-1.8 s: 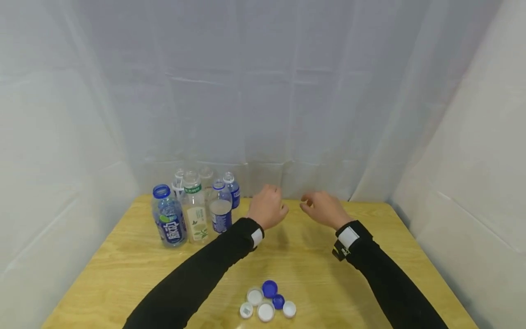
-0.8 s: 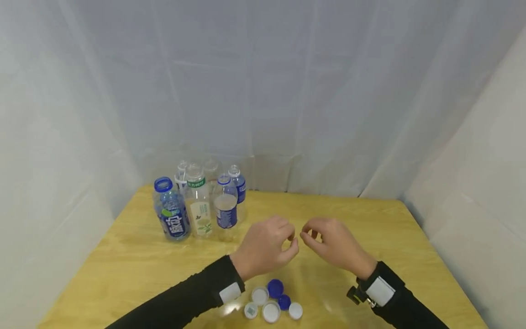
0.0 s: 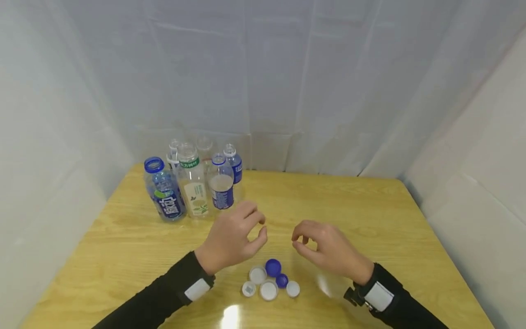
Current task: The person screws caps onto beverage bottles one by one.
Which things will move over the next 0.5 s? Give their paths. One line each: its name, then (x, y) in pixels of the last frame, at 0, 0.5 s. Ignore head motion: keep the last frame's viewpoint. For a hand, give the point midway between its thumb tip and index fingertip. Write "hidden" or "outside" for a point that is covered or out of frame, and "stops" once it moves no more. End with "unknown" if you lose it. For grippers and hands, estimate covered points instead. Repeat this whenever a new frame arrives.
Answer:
left hand: (257, 224) (226, 184)

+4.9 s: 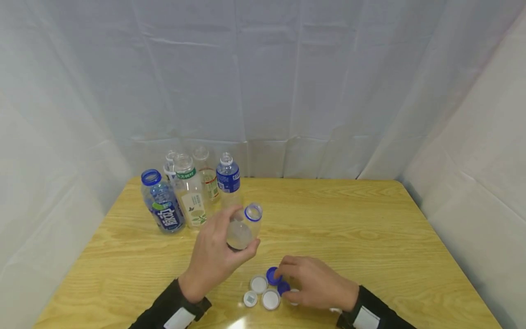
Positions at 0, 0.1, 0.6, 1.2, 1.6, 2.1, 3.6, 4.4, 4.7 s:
clear bottle with blue label and blue neck ring: (243, 228) (244, 229) (246, 232) (246, 234) (247, 236) (247, 236) (251, 243) (255, 245) (256, 246)
small blue bottle cap: (284, 288) (284, 288) (284, 288) (283, 290) (284, 290) (283, 289) (292, 243) (293, 233) (286, 230)
left hand: (244, 222) (244, 222) (246, 224) (247, 227) (247, 228) (248, 229) (252, 235) (257, 237) (258, 239)
right hand: (270, 283) (270, 283) (271, 288) (271, 292) (271, 291) (272, 290) (278, 243) (282, 233) (277, 232)

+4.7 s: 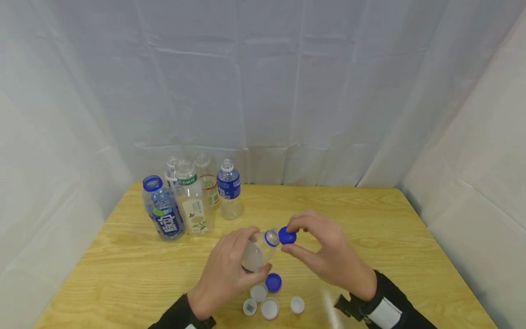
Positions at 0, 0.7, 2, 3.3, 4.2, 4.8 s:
clear bottle with blue label and blue neck ring: (256, 252) (259, 255) (262, 257) (264, 258) stops
small blue bottle cap: (287, 236) (279, 238) (285, 241) (286, 244) (287, 246) (290, 249)
left hand: (258, 245) (262, 248) (264, 250) (268, 251) stops
right hand: (277, 238) (268, 236) (274, 241) (275, 245) (275, 246) (280, 251)

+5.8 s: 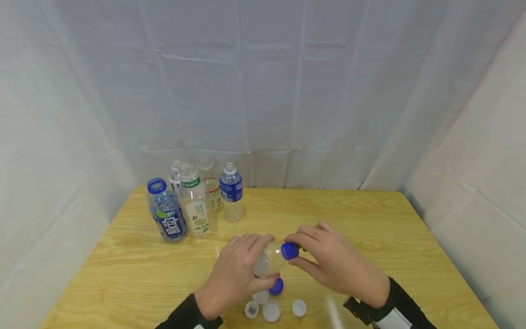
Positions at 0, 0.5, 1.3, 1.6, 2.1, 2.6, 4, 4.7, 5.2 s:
clear bottle with blue label and blue neck ring: (268, 260) (268, 261) (267, 259) (267, 259) (268, 257) (269, 255) (323, 213) (357, 194) (364, 195)
small blue bottle cap: (290, 250) (290, 250) (289, 250) (290, 251) (290, 245) (291, 242) (343, 183) (373, 162) (381, 165)
left hand: (271, 254) (273, 255) (272, 253) (273, 253) (274, 249) (274, 246) (262, 245) (256, 249) (255, 250)
right hand: (280, 251) (280, 250) (276, 251) (279, 252) (277, 246) (279, 241) (330, 183) (360, 161) (368, 164)

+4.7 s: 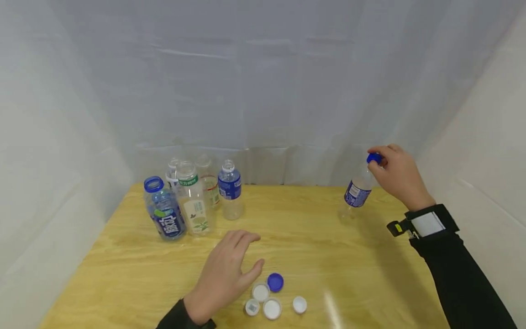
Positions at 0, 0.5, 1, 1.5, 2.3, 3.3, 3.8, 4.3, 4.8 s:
small blue bottle cap: (374, 159) (381, 162) stops
left hand: (256, 247) (255, 248) (255, 250) (256, 250) (257, 250) (257, 252) (256, 252) (233, 227) (195, 187)
right hand: (359, 158) (367, 161) (369, 162) (370, 159) (350, 165) (292, 225) (273, 250) (272, 254) (273, 255)

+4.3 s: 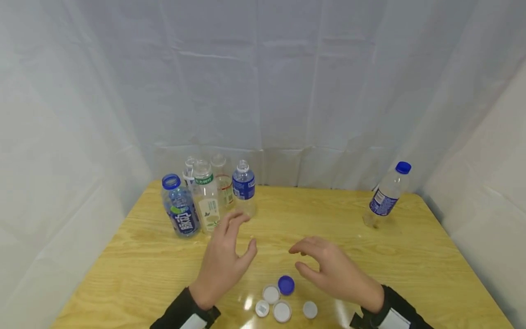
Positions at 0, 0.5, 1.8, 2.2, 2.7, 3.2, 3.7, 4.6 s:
clear tea bottle with green neck band: (207, 199) (207, 199) (210, 201) (211, 204) (216, 207) (221, 205) (221, 203) (224, 209)
left hand: (246, 226) (209, 186) (201, 189) (204, 193) (210, 197) (216, 202) (216, 202) (220, 207)
right hand: (283, 255) (285, 257) (286, 257) (286, 258) (285, 258) (285, 259) (282, 260) (270, 274)

